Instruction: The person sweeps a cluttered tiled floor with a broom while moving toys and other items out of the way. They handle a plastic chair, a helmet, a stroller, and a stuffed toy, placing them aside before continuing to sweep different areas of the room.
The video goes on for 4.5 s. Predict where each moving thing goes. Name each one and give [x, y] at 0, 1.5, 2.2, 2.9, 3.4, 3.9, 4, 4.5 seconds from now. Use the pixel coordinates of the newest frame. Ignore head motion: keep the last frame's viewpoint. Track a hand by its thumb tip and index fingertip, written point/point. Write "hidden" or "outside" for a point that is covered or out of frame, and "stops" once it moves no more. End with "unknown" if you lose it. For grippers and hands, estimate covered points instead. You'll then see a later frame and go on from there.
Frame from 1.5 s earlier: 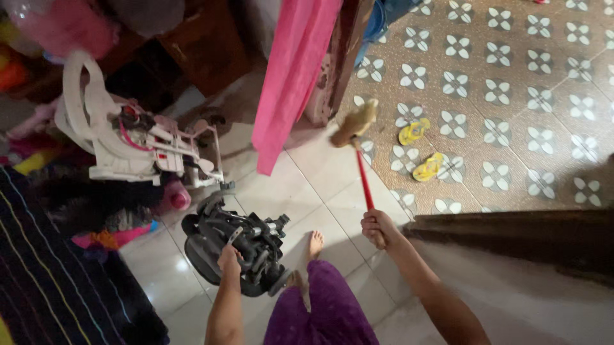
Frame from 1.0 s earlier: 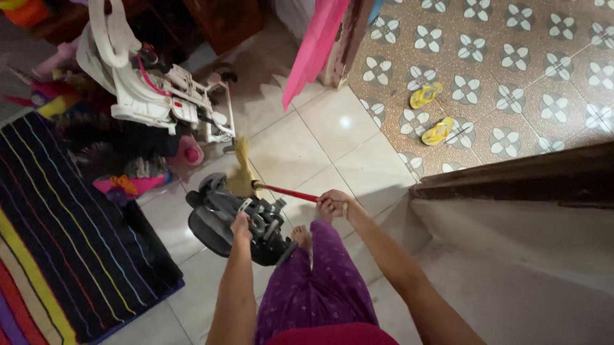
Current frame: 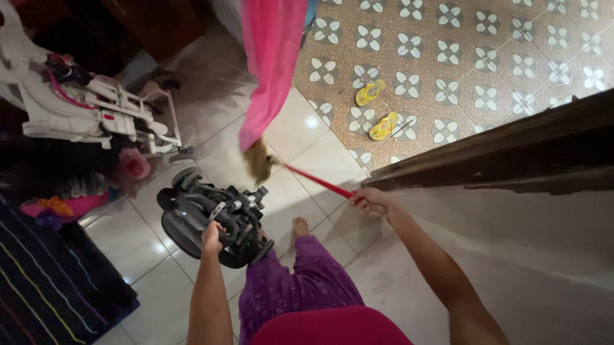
straw broom with red handle: [290, 169] [200, 119] [190, 114] [244, 116] [332, 97] [251, 160] [257, 162] [372, 117]
black folded stroller: [213, 218] [192, 211] [151, 206] [148, 206] [168, 196] [172, 187] [173, 187] [191, 190]
left hand: [219, 218]/[221, 222] [202, 208]/[208, 214] [163, 199]/[170, 207] [161, 202]/[165, 207] [177, 191]/[180, 195] [180, 184]/[182, 189] [181, 184]/[182, 188] [200, 186]/[201, 191]
right hand: [352, 199]/[349, 199] [254, 154]/[256, 155] [233, 145]/[238, 147] [273, 128]/[278, 131] [318, 151]/[326, 156] [306, 177]/[300, 181] [309, 176]/[305, 179] [345, 162]/[344, 166]

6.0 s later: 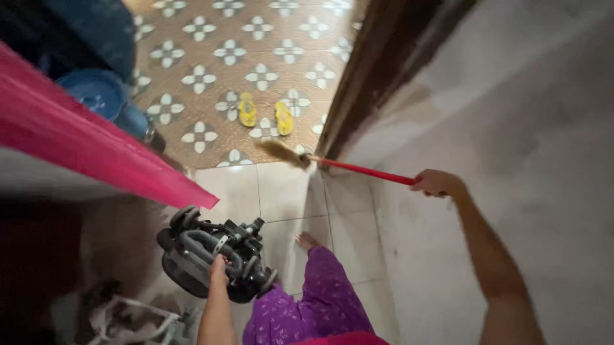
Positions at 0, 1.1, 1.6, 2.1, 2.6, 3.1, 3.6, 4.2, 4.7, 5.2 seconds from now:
straw broom with red handle: [331, 163] [371, 200] [303, 213] [278, 160] [199, 287] outside outside [164, 282] outside [176, 288]
black folded stroller: [215, 257] [220, 248] [215, 264] [197, 281] outside outside outside outside outside outside
left hand: [225, 250]/[227, 255] [230, 246]/[231, 249] [226, 260]/[230, 265] [209, 280]/[213, 284] outside outside outside outside outside outside
right hand: [411, 191]/[418, 193] [405, 260]/[403, 254] [310, 228]/[317, 230] [311, 217]/[320, 223] [280, 237]/[284, 232] outside [209, 306]/[211, 307] [216, 294]/[220, 289] outside [215, 265]/[216, 263]

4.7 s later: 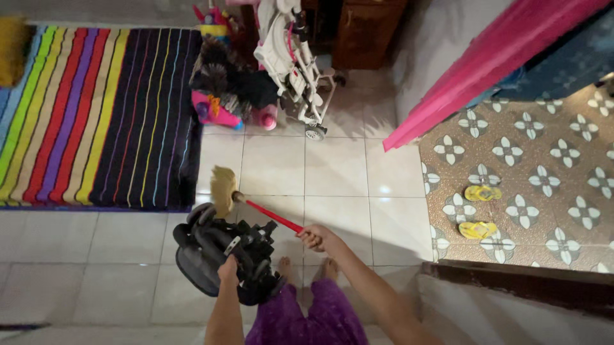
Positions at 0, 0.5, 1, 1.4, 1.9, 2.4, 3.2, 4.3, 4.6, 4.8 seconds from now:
straw broom with red handle: [252, 204] [370, 171] [333, 126] [358, 133] [421, 157] [421, 101] [428, 87] [411, 113] [406, 127] [406, 127]
black folded stroller: [226, 255] [244, 244] [264, 195] [278, 159] [340, 129] [374, 88] [399, 82] [411, 76] [410, 83] [408, 85]
left hand: [234, 250]/[235, 260] [257, 237]/[258, 248] [274, 188]/[274, 197] [294, 146]/[292, 151] [355, 115]/[354, 122] [402, 76]/[401, 80] [418, 72]/[416, 73] [433, 60]/[429, 62] [435, 59]/[430, 61] [432, 64]/[428, 64]
right hand: [299, 232]/[301, 234] [382, 202]/[386, 204] [363, 153]/[370, 151] [416, 171]/[417, 173] [464, 163]/[461, 167] [444, 73]/[445, 83] [453, 53]/[454, 62] [435, 69]/[435, 72] [434, 70]/[438, 66] [429, 78]/[440, 71]

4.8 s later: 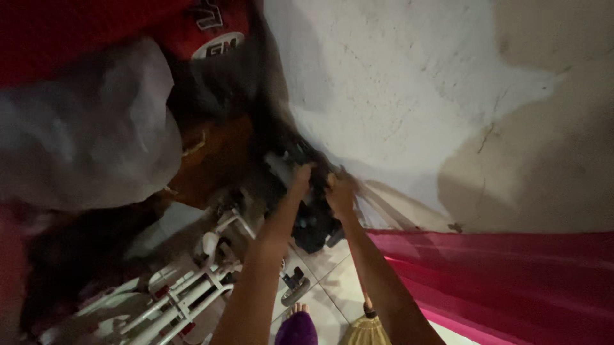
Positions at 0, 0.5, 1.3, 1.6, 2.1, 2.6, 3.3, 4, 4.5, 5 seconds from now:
straw broom with red handle: [368, 303] [369, 323] outside outside outside outside outside outside outside outside
black folded stroller: [303, 194] [301, 181] [281, 186] stops
white folded stroller with loop handle: [178, 302] [178, 302] [178, 302] [178, 302] outside outside outside outside [158, 325] [174, 311]
left hand: [313, 161]/[305, 156] [319, 167]/[299, 161] [279, 218]/[274, 233] [194, 329]/[185, 330] outside outside outside [157, 332]/[151, 313] outside outside
right hand: [327, 188]/[333, 170] [333, 193]/[331, 179] [313, 228]/[322, 232] [263, 307]/[277, 303] outside outside outside outside outside [232, 306]/[262, 297]

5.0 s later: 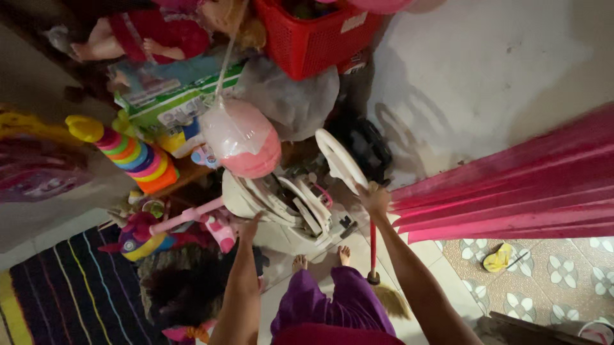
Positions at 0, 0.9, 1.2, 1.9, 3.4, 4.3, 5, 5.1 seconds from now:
straw broom with red handle: [373, 268] [425, 234] [429, 228] [416, 216] [396, 204] [357, 194] [360, 196] [364, 190]
white folded stroller with loop handle: [293, 199] [332, 184] [333, 180] [330, 174] [328, 167] stops
pink animal-face balloon on a stick: [241, 138] [241, 138] [241, 138] [241, 138] [234, 123] [216, 122] [170, 106] [161, 100]
left hand: [264, 206]/[239, 200] [338, 175]/[319, 175] [333, 180]/[306, 174] [322, 180]/[298, 164] [278, 130]/[271, 126] [204, 58]/[199, 43] [177, 29]/[174, 9] [183, 29]/[180, 9]
right hand: [353, 182]/[367, 184] [424, 153]/[435, 161] [433, 150]/[444, 158] [422, 134]/[433, 136] [391, 124]/[396, 129] [390, 139]/[393, 139] [389, 131]/[395, 129] [385, 122]/[399, 115]

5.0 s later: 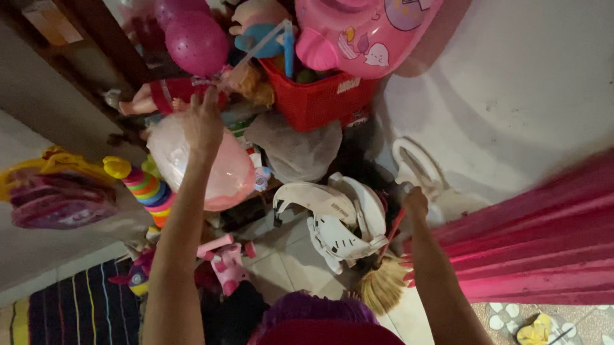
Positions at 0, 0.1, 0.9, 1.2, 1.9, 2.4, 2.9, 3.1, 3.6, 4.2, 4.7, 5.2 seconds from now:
straw broom with red handle: [382, 254] [386, 247] [407, 261] [407, 261] [407, 261] [407, 261] [407, 261] [407, 261] [407, 259] [406, 271] [399, 305] [352, 334]
pink animal-face balloon on a stick: [201, 163] [197, 159] [260, 179] [257, 186] [317, 164] [336, 174] [380, 177] [387, 176] [396, 157] [387, 163] stops
left hand: [215, 102]/[214, 87] [219, 103]/[219, 88] [277, 159]/[289, 145] [296, 178]/[310, 159] [363, 180]/[367, 172] [373, 206]/[374, 201] [379, 253]/[380, 251] [362, 237]/[357, 220] [378, 210]/[375, 185] [316, 283]/[302, 258] [232, 298]/[211, 287] [255, 302]/[239, 277]
right hand: [408, 187]/[415, 186] [404, 179]/[418, 173] [370, 167]/[363, 151] [362, 176]/[365, 175] [384, 179]/[384, 170] [391, 179]/[391, 171] [369, 215]/[372, 174] [389, 196]/[398, 171] [413, 188]/[416, 183] [418, 209]/[424, 214] [393, 250]/[397, 253] [322, 264]/[328, 268]

